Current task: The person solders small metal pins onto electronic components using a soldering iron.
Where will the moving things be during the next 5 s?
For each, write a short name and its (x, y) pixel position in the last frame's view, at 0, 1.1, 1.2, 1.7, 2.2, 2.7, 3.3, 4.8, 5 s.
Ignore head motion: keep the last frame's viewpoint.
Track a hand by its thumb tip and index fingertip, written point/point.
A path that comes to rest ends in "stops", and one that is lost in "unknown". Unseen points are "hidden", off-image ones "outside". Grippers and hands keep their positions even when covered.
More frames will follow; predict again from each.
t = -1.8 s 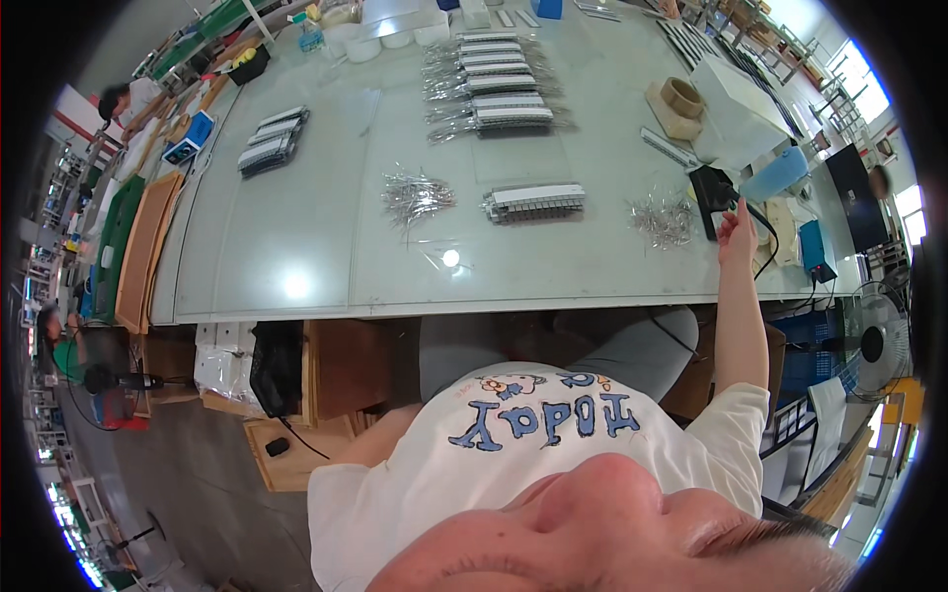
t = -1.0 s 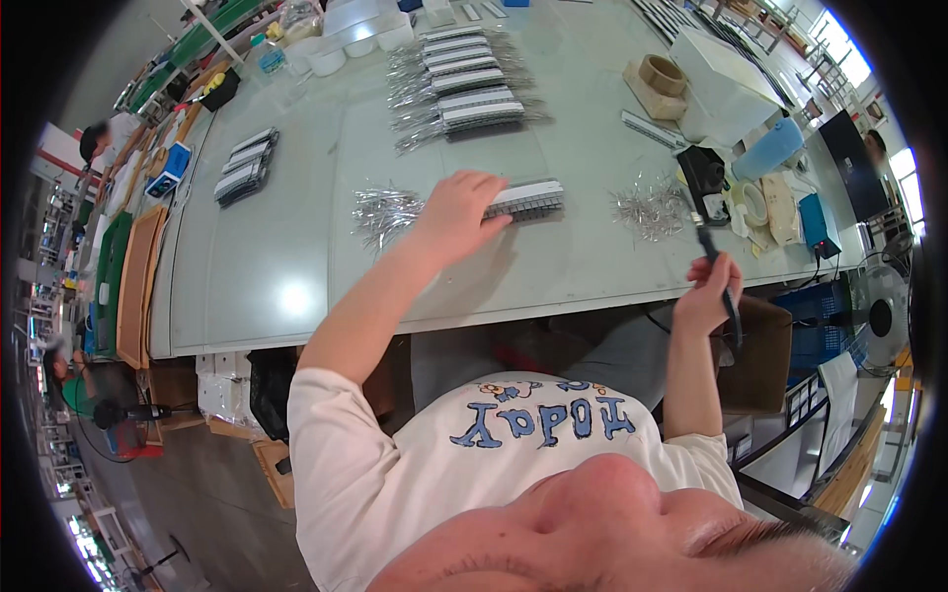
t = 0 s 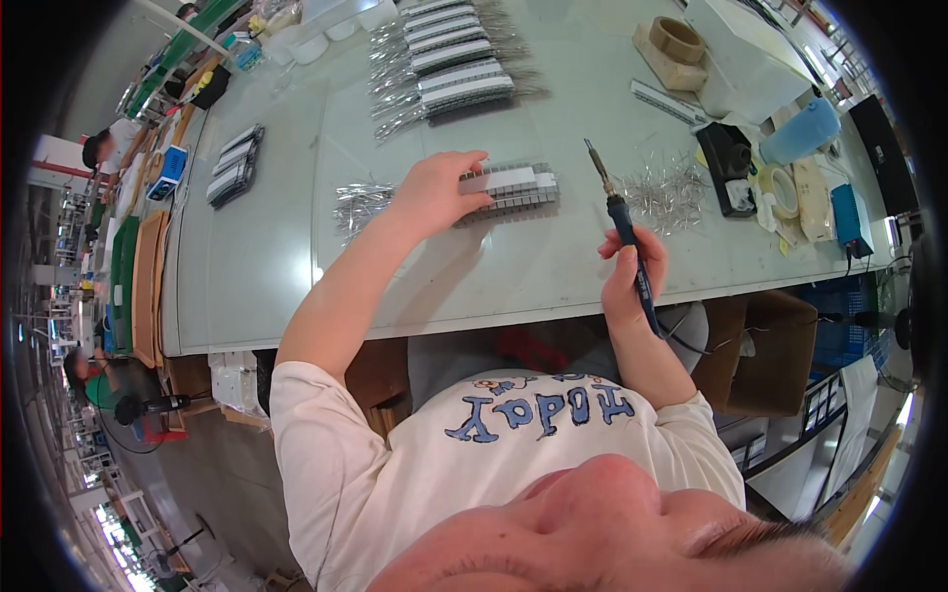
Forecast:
blue soldering iron: (624, 225) (634, 232) (631, 235) (540, 312) stops
gray and white component strip: (490, 182) (515, 278) stops
left hand: (484, 200)/(483, 158) (437, 316)/(423, 290) (438, 319)/(417, 284) (474, 345)/(451, 301) (475, 343)/(456, 302) (471, 341)/(453, 302) stops
right hand: (624, 252)/(634, 227) (619, 226)/(637, 224) (613, 229)/(635, 228) (521, 308)/(545, 299) (516, 300)/(535, 297) stops

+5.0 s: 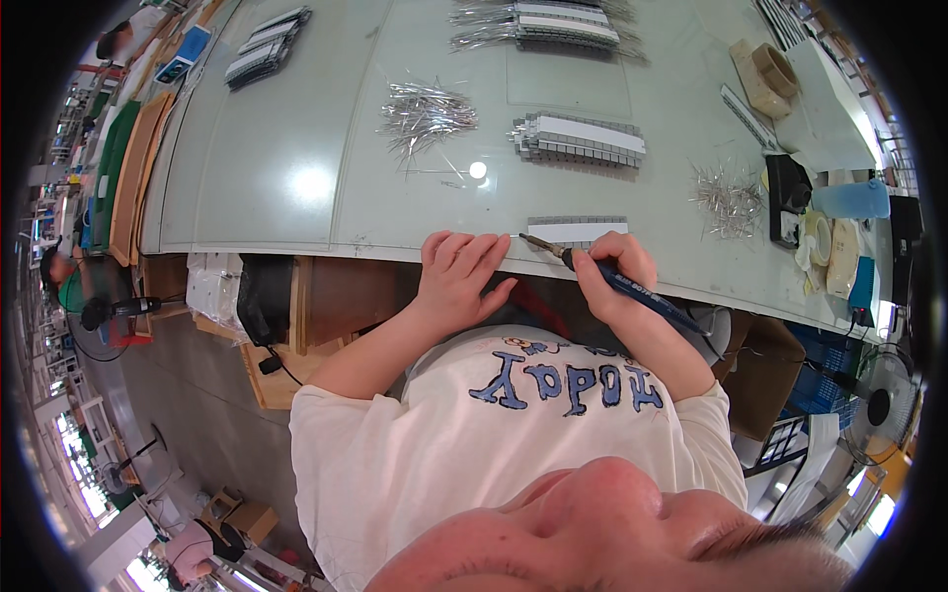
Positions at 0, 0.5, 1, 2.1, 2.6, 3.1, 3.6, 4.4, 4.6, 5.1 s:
blue soldering iron: (598, 271) (628, 241) (764, 274) (713, 285) (680, 292) (684, 287) (688, 282) (715, 262) stops
gray and white component strip: (576, 231) (576, 231) (568, 226) (574, 224) (561, 224) (562, 224) (567, 226) (544, 194) (585, 67) (573, 88)
left hand: (505, 281)/(507, 240) (508, 291)/(514, 262) (549, 286)/(553, 237) (577, 286)/(589, 243) (571, 292)/(581, 247) (572, 291)/(583, 247) (573, 292)/(583, 244) (514, 205)/(533, 188) (570, 78)/(584, 64) (582, 152)/(584, 115)
right hand: (575, 253)/(597, 259) (622, 224)/(631, 231) (772, 257)/(769, 265) (706, 266)/(720, 274) (664, 272)/(682, 281) unknown

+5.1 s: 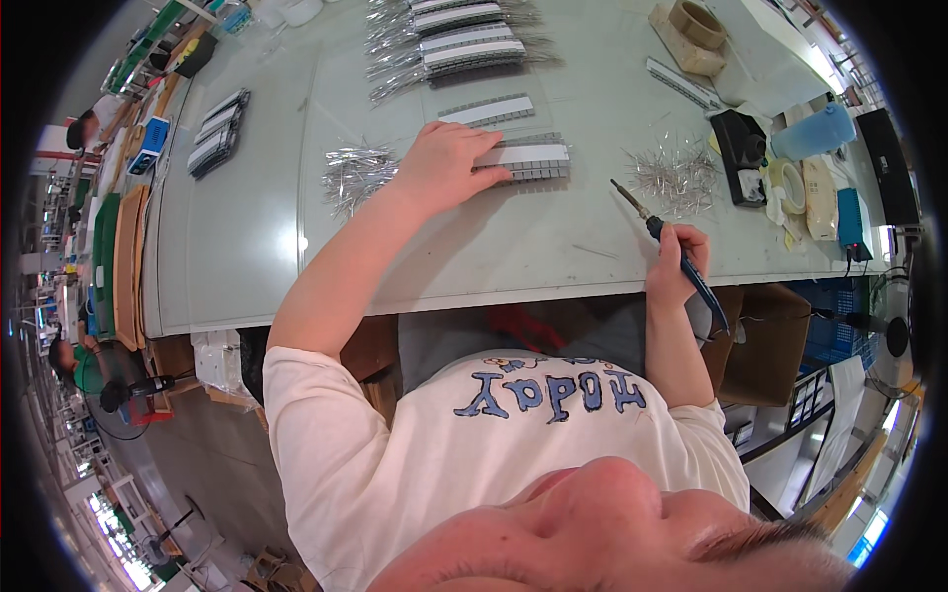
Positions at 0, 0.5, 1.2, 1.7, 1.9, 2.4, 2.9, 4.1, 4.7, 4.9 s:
gray and white component strip: (514, 154) (512, 171) (511, 239) (511, 239) (511, 239) (511, 239) (511, 239) (511, 239) (511, 239) (499, 240)
left hand: (505, 175)/(501, 137) (497, 200)/(491, 160) (300, 586)/(185, 491) outside/(157, 537) outside/(180, 534) outside/(209, 531) (331, 499)/(233, 434) (509, 252)/(469, 192) (603, 308)/(600, 253) (565, 307)/(557, 251)

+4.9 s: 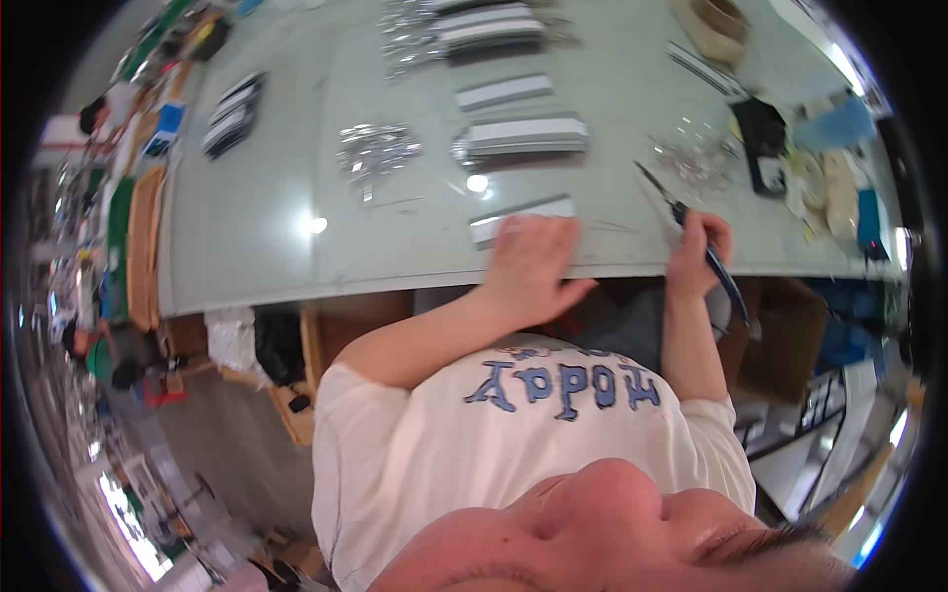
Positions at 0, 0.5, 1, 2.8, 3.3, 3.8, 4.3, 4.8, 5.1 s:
blue soldering iron: (693, 231) (673, 273) (666, 275) (553, 254) (570, 251) (559, 247) (563, 246) (561, 242) (610, 239)
gray and white component strip: (521, 219) (534, 232) stops
left hand: (586, 290)/(579, 232) (550, 301)/(553, 244) (551, 300)/(555, 243) (485, 300)/(466, 239) (490, 291)/(468, 233) stops
right hand: (693, 214)/(696, 219) (660, 252)/(676, 261) (653, 254)/(669, 263) (535, 241)/(551, 244) (557, 237)/(571, 244) (548, 230)/(563, 239) (550, 228)/(565, 237) (549, 227)/(563, 234) (601, 223)/(610, 228)

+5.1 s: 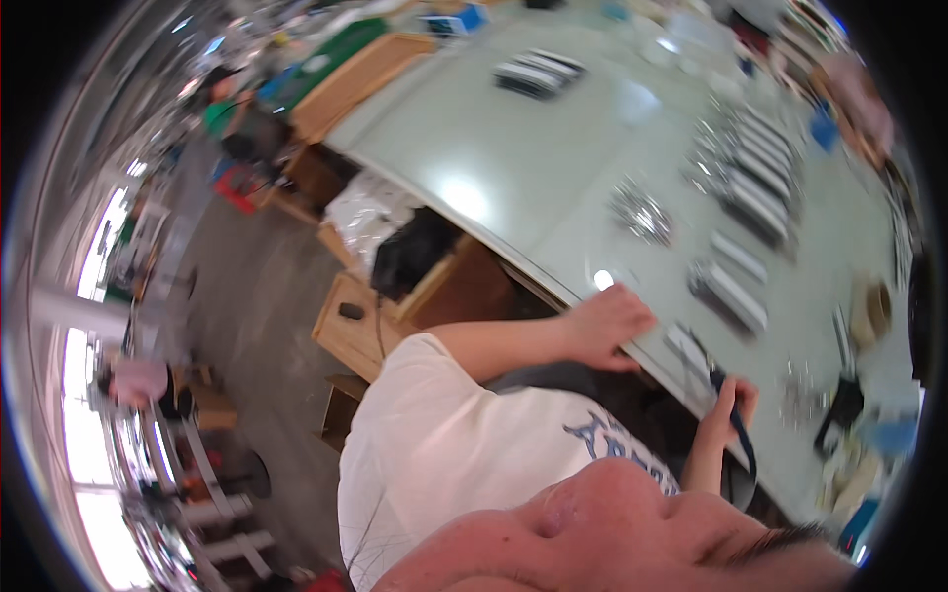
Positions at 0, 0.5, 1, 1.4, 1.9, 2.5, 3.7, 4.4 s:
blue soldering iron: (726, 395) (772, 432) (727, 415) (704, 378) (712, 366) (776, 430) stops
gray and white component strip: (692, 355) (692, 355) (692, 355) (692, 355) (692, 355) (689, 355) (742, 249) (742, 249)
left hand: (632, 366)/(653, 322) (647, 378)/(659, 366) (631, 361)/(652, 319) (633, 366)/(658, 322) (634, 361)/(655, 322) (658, 391)/(690, 351) (719, 306)/(739, 277) (719, 304)/(734, 275)
right hand: (729, 380)/(731, 388) (770, 423)/(779, 429) (724, 396)/(736, 404) (697, 356)/(707, 369) (699, 344)/(706, 353) (784, 414)/(787, 420) stops

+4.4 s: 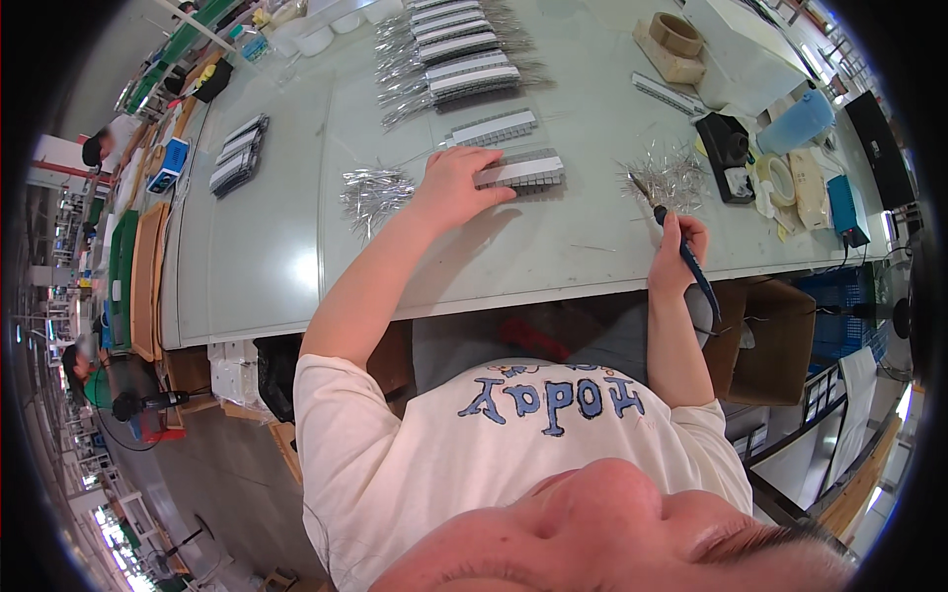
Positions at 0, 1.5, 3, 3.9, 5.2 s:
blue soldering iron: (674, 235) (643, 276) (643, 277) (652, 277) (538, 273)
gray and white component strip: (514, 170) hidden (521, 251) stops
right hand: (669, 216)/(675, 221) (629, 259)/(642, 265) (628, 259)/(642, 268) (641, 261)/(651, 265) (519, 263)/(534, 267)

